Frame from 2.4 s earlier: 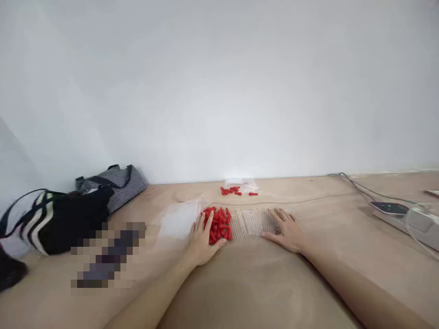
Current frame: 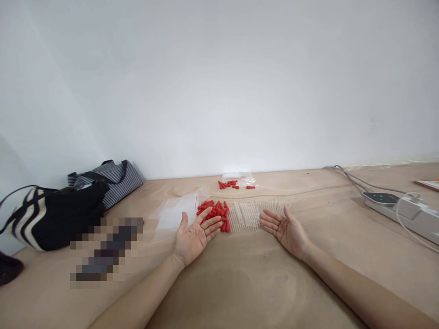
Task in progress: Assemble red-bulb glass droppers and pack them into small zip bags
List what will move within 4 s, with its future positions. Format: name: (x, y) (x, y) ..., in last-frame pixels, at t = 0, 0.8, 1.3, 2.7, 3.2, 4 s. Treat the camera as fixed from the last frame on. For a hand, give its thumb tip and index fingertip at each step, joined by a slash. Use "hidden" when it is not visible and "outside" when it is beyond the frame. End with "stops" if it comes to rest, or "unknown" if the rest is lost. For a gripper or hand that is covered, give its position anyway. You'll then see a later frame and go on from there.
red rubber bulb: hidden (214, 236) (225, 238) (225, 233) (224, 235) (229, 233)
left hand: (188, 211)/(215, 209) (217, 231)/(216, 231) (229, 240)/(232, 242) (224, 235)/(231, 232) (226, 238)/(230, 231) (232, 235)/(235, 234)
right hand: (284, 207)/(264, 213) (246, 222)/(246, 218) (244, 214)/(248, 215) (261, 238)/(258, 242) (253, 242)/(251, 241) (251, 234)/(245, 237)

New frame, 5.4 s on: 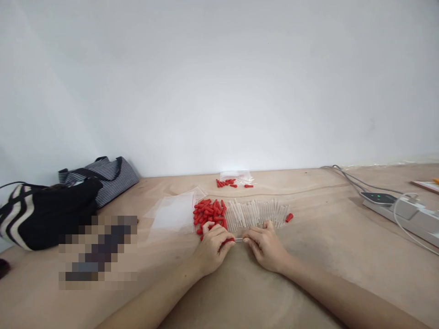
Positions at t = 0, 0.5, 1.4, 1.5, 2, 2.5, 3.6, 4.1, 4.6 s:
red rubber bulb: (229, 240) (231, 243) (231, 244) (231, 242) (296, 202) (278, 199) stops
glass dropper tube: (241, 239) (242, 241) (241, 243) (241, 241) (301, 207) (286, 213) stops
red rubber bulb: (289, 218) (289, 218) (289, 218) (289, 218) (289, 218) (289, 218) (239, 243) (237, 244) (233, 241)
left hand: (233, 241)/(234, 245) (233, 243)/(235, 247) (232, 243)/(233, 247) (233, 244)/(234, 240) (227, 240)/(230, 230) (226, 240)/(229, 237) (236, 246)/(244, 235) (233, 248)/(239, 239) (231, 244)/(236, 245)
right hand: (248, 238)/(244, 245) (245, 240)/(246, 250) (243, 241)/(241, 250) (245, 240)/(242, 246) (299, 207)/(296, 211) (285, 206)/(282, 206) (242, 246)/(246, 250) (282, 210)/(287, 216) (281, 211)/(286, 221)

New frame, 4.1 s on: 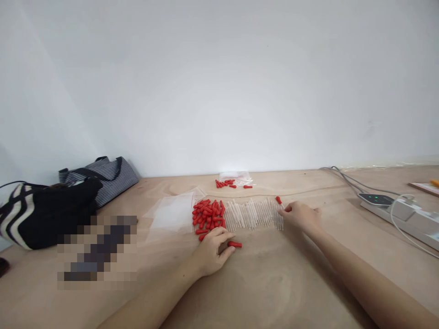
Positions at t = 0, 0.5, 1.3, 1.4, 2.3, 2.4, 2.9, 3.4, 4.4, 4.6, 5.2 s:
red rubber bulb: (235, 244) (231, 241) (229, 235) (228, 235) (227, 240) (228, 242) (229, 241) (230, 241) (232, 241) (231, 237) (275, 203)
glass dropper tube: hidden (282, 220) (242, 234) (243, 234) (240, 240) (240, 242) (239, 241) (240, 241) (245, 241) (245, 237) (282, 210)
left hand: (231, 248)/(237, 239) (229, 245)/(234, 246) (229, 238)/(236, 233) (229, 238)/(235, 232) (230, 241)/(234, 245) (231, 242)/(234, 246) (232, 243)/(234, 245) (233, 243)/(234, 244) (231, 239)/(231, 246) (232, 242)/(232, 228) (223, 239)/(226, 234)
right hand: (281, 210)/(285, 216) (280, 212)/(284, 221) (252, 235)/(249, 239) (251, 235)/(249, 239) (249, 240)/(246, 246) (249, 241)/(246, 247) (247, 241)/(245, 248) (244, 241)/(243, 248) (255, 240)/(253, 247) (256, 237)/(254, 243) (285, 215)/(285, 220)

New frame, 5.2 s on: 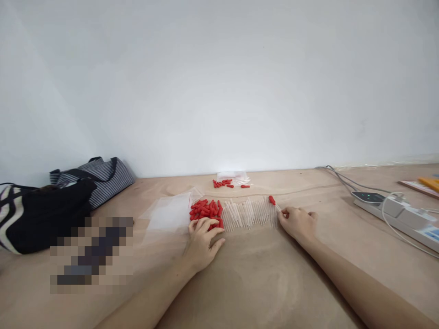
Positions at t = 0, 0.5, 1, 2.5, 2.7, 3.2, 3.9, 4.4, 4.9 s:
red rubber bulb: (272, 202) (281, 213) (269, 198) (272, 199) stops
left hand: (220, 239)/(224, 234) (221, 238)/(224, 232) (220, 237)/(223, 230) (230, 242)/(235, 244) (230, 242)/(233, 242) (229, 239)/(231, 240) (232, 243)/(233, 245) (234, 245)/(234, 249) (237, 246)/(236, 246)
right hand: (282, 214)/(282, 219) (274, 213)/(278, 219) (273, 210)/(277, 217) (252, 240)/(246, 242) (250, 238)/(244, 240) (249, 240)/(242, 242) (251, 242)/(244, 247) (249, 242)/(245, 249) (248, 242)/(247, 250)

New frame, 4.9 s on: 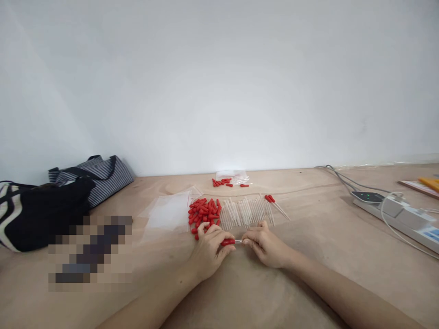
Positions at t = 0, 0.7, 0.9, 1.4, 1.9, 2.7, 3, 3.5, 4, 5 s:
red rubber bulb: (228, 241) (236, 228) (270, 193) (268, 198) stops
glass dropper tube: (239, 241) (249, 228) (279, 203) (275, 212) stops
red rubber bulb: hidden hidden hidden hidden (217, 226) (226, 240) (224, 238) stops
glass dropper tube: hidden hidden hidden hidden hidden (269, 216) (268, 216) (246, 231) (241, 234) (235, 238)
left hand: (234, 245)/(233, 245) (229, 243)/(228, 225) (217, 233)/(219, 223) (217, 234)/(219, 229) (217, 229)/(215, 229) (227, 243)/(228, 239) (226, 239)/(226, 242) (224, 239)/(227, 237) stops
right hand: (246, 241)/(245, 249) (252, 226)/(251, 234) (279, 202)/(276, 206) (279, 207)/(278, 212) (270, 209)/(271, 213) (272, 217)/(275, 223) (274, 217)/(277, 221) (261, 236)/(260, 239) (247, 232)/(249, 233) (242, 239)/(241, 246)

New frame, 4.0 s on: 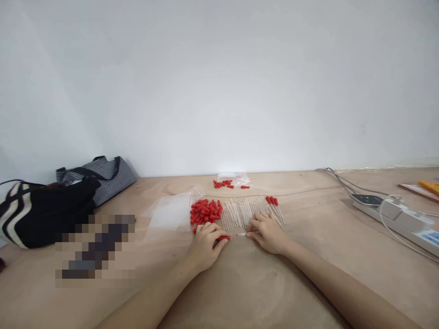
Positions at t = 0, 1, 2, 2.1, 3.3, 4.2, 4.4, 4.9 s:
red rubber bulb: (224, 238) (223, 236) (227, 241) (226, 239) (267, 199) stops
glass dropper tube: (242, 235) (236, 238) (237, 241) (238, 238) (273, 210) stops
left hand: (226, 239)/(230, 240) (227, 237)/(229, 238) (233, 244)/(233, 242) (232, 244)/(232, 240) (222, 236)/(224, 223) (210, 226)/(212, 224) (212, 221)/(214, 217) (217, 215)/(216, 219)
right hand: (248, 233)/(250, 234) (243, 240)/(242, 246) (243, 240)/(241, 249) (243, 239)/(242, 248) (274, 204)/(274, 208) (274, 213)/(275, 217) (274, 214)/(277, 219) (270, 211)/(271, 216)

